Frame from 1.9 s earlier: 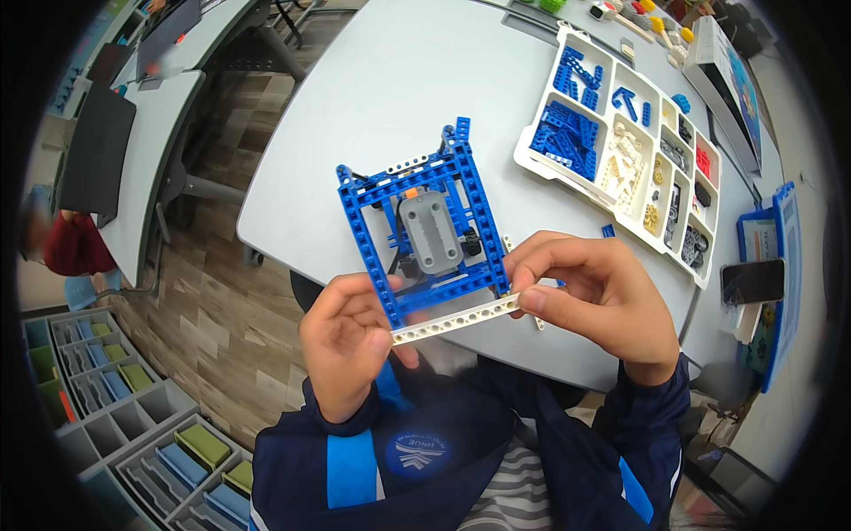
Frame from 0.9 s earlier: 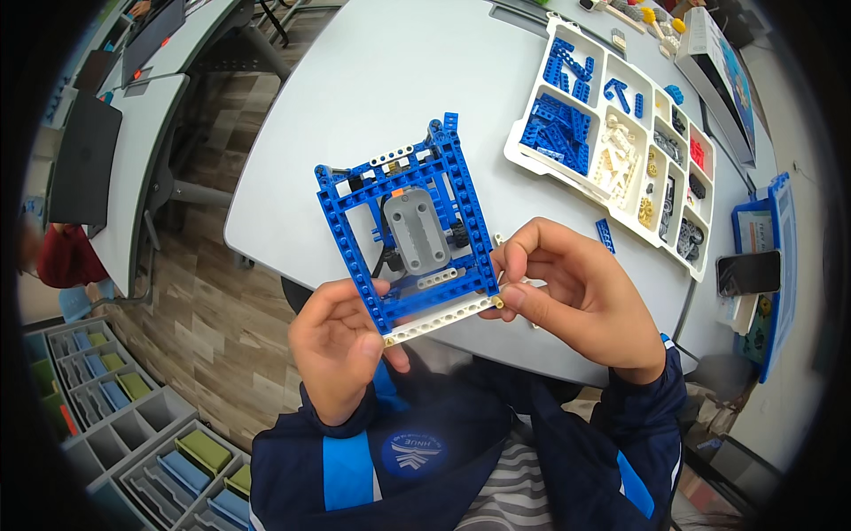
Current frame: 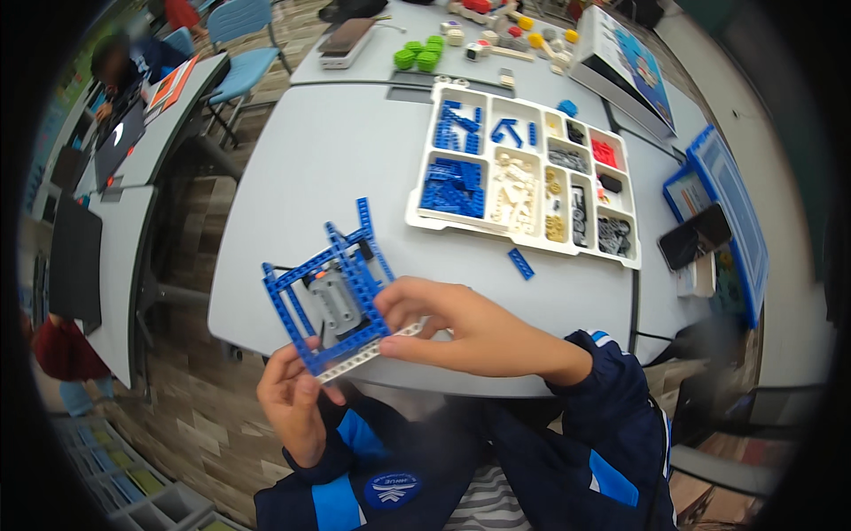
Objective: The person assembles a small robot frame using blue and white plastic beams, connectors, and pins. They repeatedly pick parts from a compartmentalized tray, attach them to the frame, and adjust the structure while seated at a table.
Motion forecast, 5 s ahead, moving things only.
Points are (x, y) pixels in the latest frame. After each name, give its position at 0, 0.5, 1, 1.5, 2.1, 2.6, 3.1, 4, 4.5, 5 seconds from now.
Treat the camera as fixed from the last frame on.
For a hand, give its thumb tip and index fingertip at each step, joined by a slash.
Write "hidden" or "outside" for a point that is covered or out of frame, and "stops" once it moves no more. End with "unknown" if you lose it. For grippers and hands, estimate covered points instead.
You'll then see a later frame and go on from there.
blue robot frame with gray motor: (330, 299) (326, 305) (340, 340) (332, 319) (317, 292) (318, 310) (351, 313) (349, 304) stops
long white beam: (351, 362) (342, 372) (351, 415) (301, 382) (257, 341) (261, 319) (269, 284) (283, 268) stops
long white beam: (431, 306) (431, 306) (431, 306) (431, 306) (421, 295) (449, 322) (448, 293) stops
left hand: (309, 362)/(312, 337) (282, 363)/(294, 350) (258, 344)/(294, 343) (264, 272)/(292, 301) (291, 259)/(284, 239) (294, 291)/(302, 237) (363, 373)/(364, 265) (290, 367)/(256, 335) (269, 338)/(248, 320) (268, 303)/(258, 277)
right hand: (388, 347)/(380, 316) (374, 356)/(387, 332) (392, 411)/(398, 374) (387, 459)/(358, 392) (416, 322)/(437, 304) (435, 284)/(445, 276) (555, 178)/(566, 180) (548, 189)/(556, 184) (557, 187)/(557, 177) (557, 187)/(557, 177)

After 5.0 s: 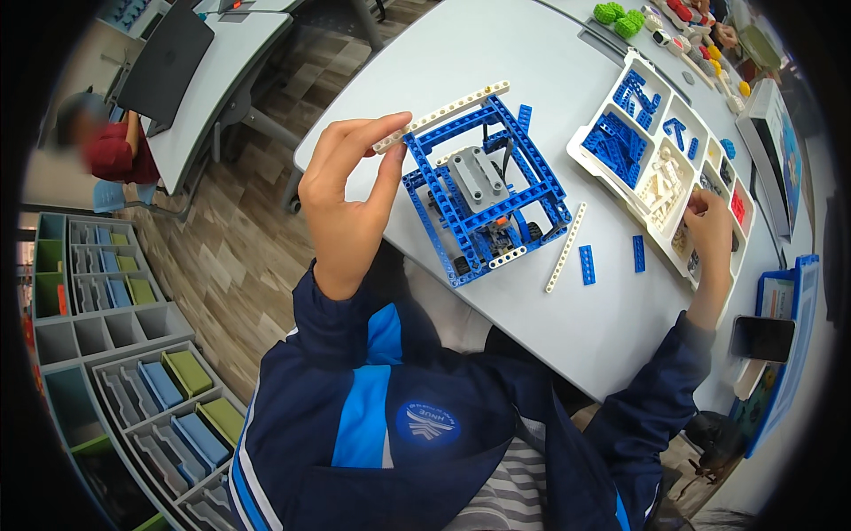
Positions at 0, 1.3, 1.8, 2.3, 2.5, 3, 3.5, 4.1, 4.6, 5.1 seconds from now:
blue robot frame with gray motor: (484, 190) (508, 220) (499, 216) (506, 206) (504, 206) (480, 211) (468, 219) (470, 223) (466, 224) (407, 217)
long white beam: (441, 115) (496, 161) (492, 142) (516, 126) (515, 124) (496, 123) (482, 129) (485, 135) (472, 135) (398, 136)
small tan connector pin: hidden (425, 162) (426, 136) (465, 118) (463, 114) hidden hidden hidden hidden hidden
left hand: (395, 148)/(402, 113) (433, 175)/(466, 169) (419, 139)/(467, 136) (443, 112)/(459, 112) (440, 113)/(453, 110) (417, 105)/(435, 109) (398, 111)/(410, 110) (405, 128)/(419, 119) (385, 133)/(398, 123) (373, 168)/(378, 156)
right hand: (688, 210)/(691, 202) (538, 108)/(520, 114) (549, 108)/(531, 121) (639, 117)/(612, 113) (736, 151)/(707, 138) (707, 206)/(705, 202) (671, 217)/(678, 207) (674, 210)/(677, 203) (714, 219)/(716, 212) (717, 243)/(717, 240)

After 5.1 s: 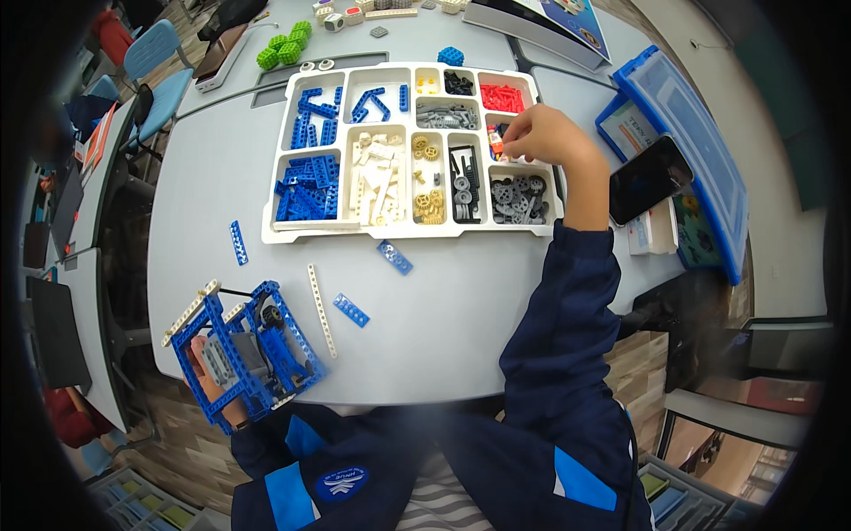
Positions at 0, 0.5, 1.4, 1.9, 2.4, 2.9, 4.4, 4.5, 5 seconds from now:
blue robot frame with gray motor: (246, 354) (248, 384) (254, 384) (253, 385) (251, 386) (252, 387) (269, 362) (272, 355) (252, 347)
long white beam: (190, 312) (188, 347) (193, 348) (191, 350) (190, 353) (190, 354) (215, 315) (222, 306) (212, 296)
small tan connector pin: hidden hidden hidden hidden hidden hidden (191, 329) (198, 322) (198, 308)
left hand: (197, 342)/(197, 329) (199, 354)/(199, 342) (204, 356)/(204, 346) (205, 355)/(207, 345) (206, 352)/(208, 343) (208, 351)/(211, 343) (211, 336)/(218, 329) (213, 332)/(221, 325) (173, 342)/(196, 313)
right hand: (509, 148)/(511, 144) (499, 148)/(507, 139) (450, 185)/(452, 177) (442, 205)/(444, 196) (440, 205)/(448, 189) (448, 206)/(457, 188) (438, 164)/(437, 160) (441, 162)/(439, 159) (354, 166)/(353, 152)

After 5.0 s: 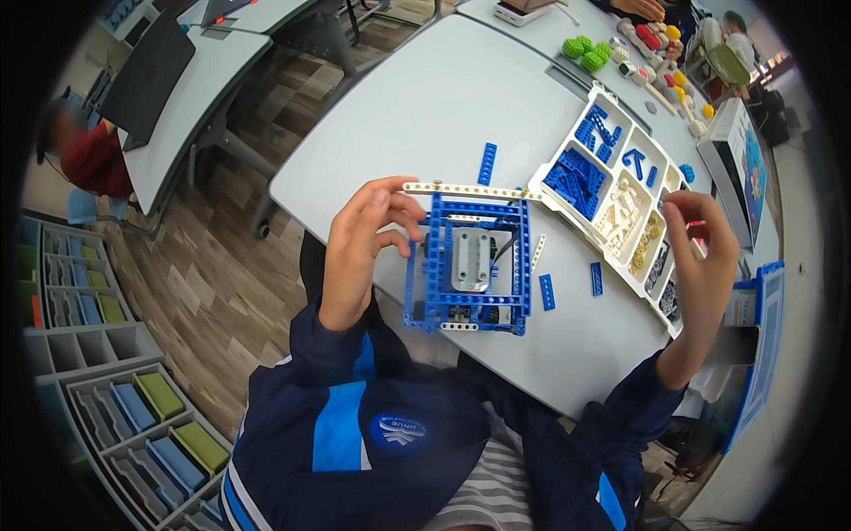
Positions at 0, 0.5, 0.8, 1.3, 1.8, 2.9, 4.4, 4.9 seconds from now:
blue robot frame with gray motor: (469, 262) (469, 268) (460, 276) (451, 281) (447, 278) (476, 279) (471, 280) (462, 286)
long white beam: (468, 190) (466, 193) (460, 201) (473, 210) (468, 208) (500, 206) (492, 200) (473, 201)
small tan connector pin: (437, 185) hidden hidden hidden hidden hidden (463, 200) hidden
left hand: (382, 190)/(414, 184) (436, 198)/(463, 189) (439, 210)/(461, 196) (450, 221)/(479, 215) (448, 218)/(479, 217) (457, 220)/(480, 215) (445, 212)/(465, 210) (440, 213)/(466, 209)
right hand: (666, 220)/(669, 211) (446, 171)/(466, 186) (447, 185)/(465, 187) (465, 197)/(502, 220) (459, 196)/(497, 224) (551, 200)/(568, 233) (510, 207)/(539, 225) (437, 205)/(456, 202)

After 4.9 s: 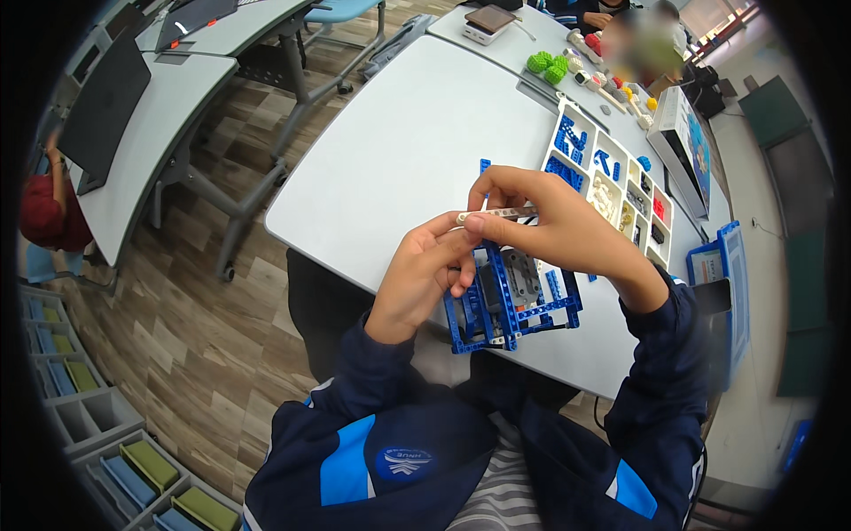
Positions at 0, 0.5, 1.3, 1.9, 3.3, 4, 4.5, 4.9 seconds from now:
long white beam: (500, 214) (483, 218) (500, 211) (512, 212) (439, 151) (625, 245) (432, 115) (392, 165)
small tan connector pin: hidden hidden (486, 213) (488, 213) (403, 176) (588, 276) (626, 236) (623, 222)
left hand: (471, 228)/(485, 222) (482, 233)/(491, 225) (474, 231)/(486, 224) (476, 229)/(490, 224) (398, 179)/(395, 169) (556, 272)/(585, 254) (419, 181)/(405, 152) (377, 192)/(372, 183)
right hand: (477, 220)/(483, 216) (485, 219)/(491, 220) (489, 230)/(489, 217) (549, 235)/(544, 215) (587, 195)/(588, 196) (587, 288)/(608, 290) (637, 259)/(644, 258) (627, 226)/(632, 232)

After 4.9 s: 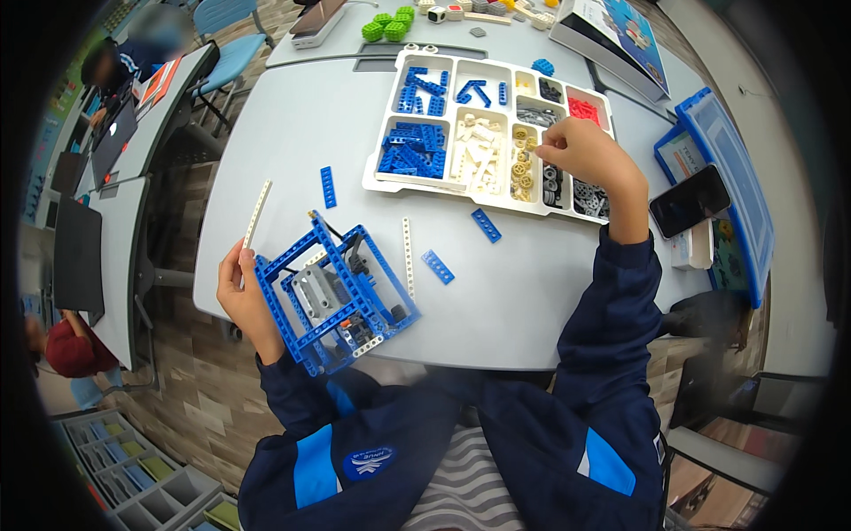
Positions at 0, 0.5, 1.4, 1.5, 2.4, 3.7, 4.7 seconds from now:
blue robot frame with gray motor: (335, 295) (335, 295) (335, 295) (335, 295) (338, 298) (330, 322) (342, 319)
long white beam: (257, 215) (274, 224) (281, 227) (280, 227) (253, 245) stops
left hand: (244, 249)/(246, 240) (254, 248)/(256, 241) (276, 249)/(271, 237) (275, 252)/(271, 238) (279, 268)/(293, 242) (280, 273)/(300, 256) (282, 272)/(304, 252)
right hand: (538, 152)/(552, 154) (522, 157)/(523, 149) (535, 147)/(534, 141) (537, 138)/(536, 131) (325, 247)/(310, 232) (313, 257)/(304, 248) (321, 264)/(309, 255)

